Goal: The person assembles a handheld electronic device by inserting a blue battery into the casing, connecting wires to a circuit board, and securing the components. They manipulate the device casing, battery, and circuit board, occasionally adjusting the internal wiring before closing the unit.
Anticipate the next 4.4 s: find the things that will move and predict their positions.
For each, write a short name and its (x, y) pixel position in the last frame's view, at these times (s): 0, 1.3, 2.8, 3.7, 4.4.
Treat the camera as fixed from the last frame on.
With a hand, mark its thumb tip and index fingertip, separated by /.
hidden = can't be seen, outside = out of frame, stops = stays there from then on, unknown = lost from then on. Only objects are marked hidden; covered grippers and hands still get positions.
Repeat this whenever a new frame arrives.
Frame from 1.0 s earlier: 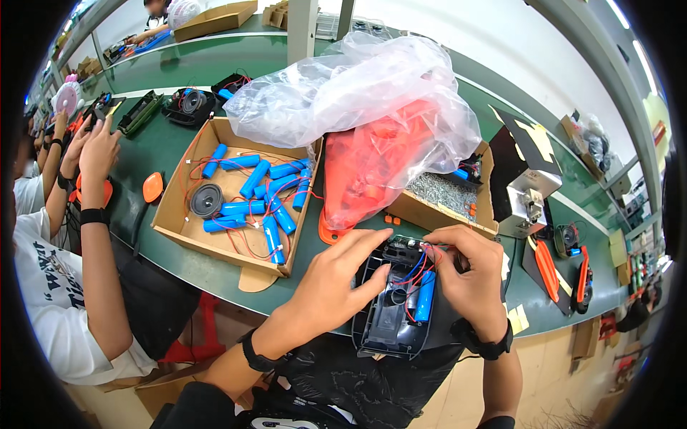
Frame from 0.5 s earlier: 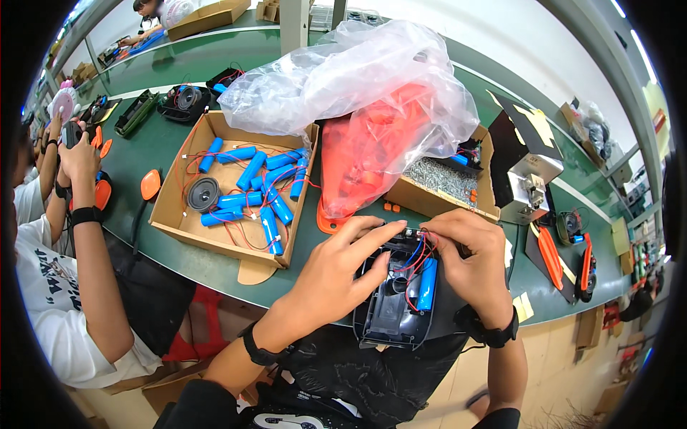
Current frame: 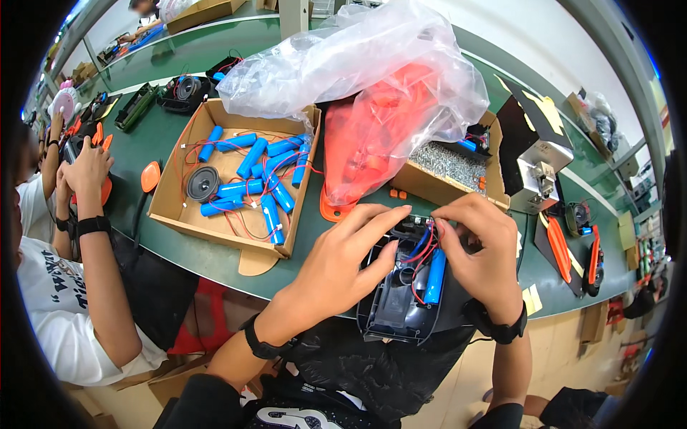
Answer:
left hand: (390, 248)/(406, 207) (392, 248)/(399, 204) (392, 248)/(398, 204) (392, 244)/(405, 215) (411, 213)/(406, 203)
right hand: (443, 228)/(443, 217) (449, 227)/(449, 216) (447, 227)/(446, 216) (503, 253)/(505, 228) (466, 256)/(491, 234)

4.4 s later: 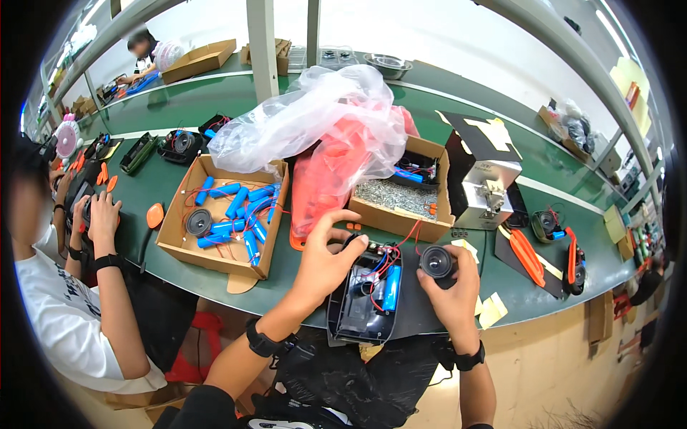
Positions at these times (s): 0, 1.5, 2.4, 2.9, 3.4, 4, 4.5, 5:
black device casing with blue battery and circuit board: (366, 293) (360, 300) (359, 302) (355, 289) (355, 271) (377, 302) (378, 307) (362, 304)
left hand: (365, 239)/(362, 232) (351, 256)/(358, 249) (349, 263)/(353, 253) (352, 277)/(355, 266) (360, 281)/(362, 267) (375, 281)/(376, 259) (374, 266)/(375, 251) (358, 265)/(363, 254)
right hand: (424, 273)/(446, 251) (442, 321)/(448, 324) (318, 415)/(320, 407) (325, 397)/(325, 391) (336, 371)/(334, 366) (344, 385)/(339, 379) (341, 384)/(339, 381) (391, 385)/(397, 379)

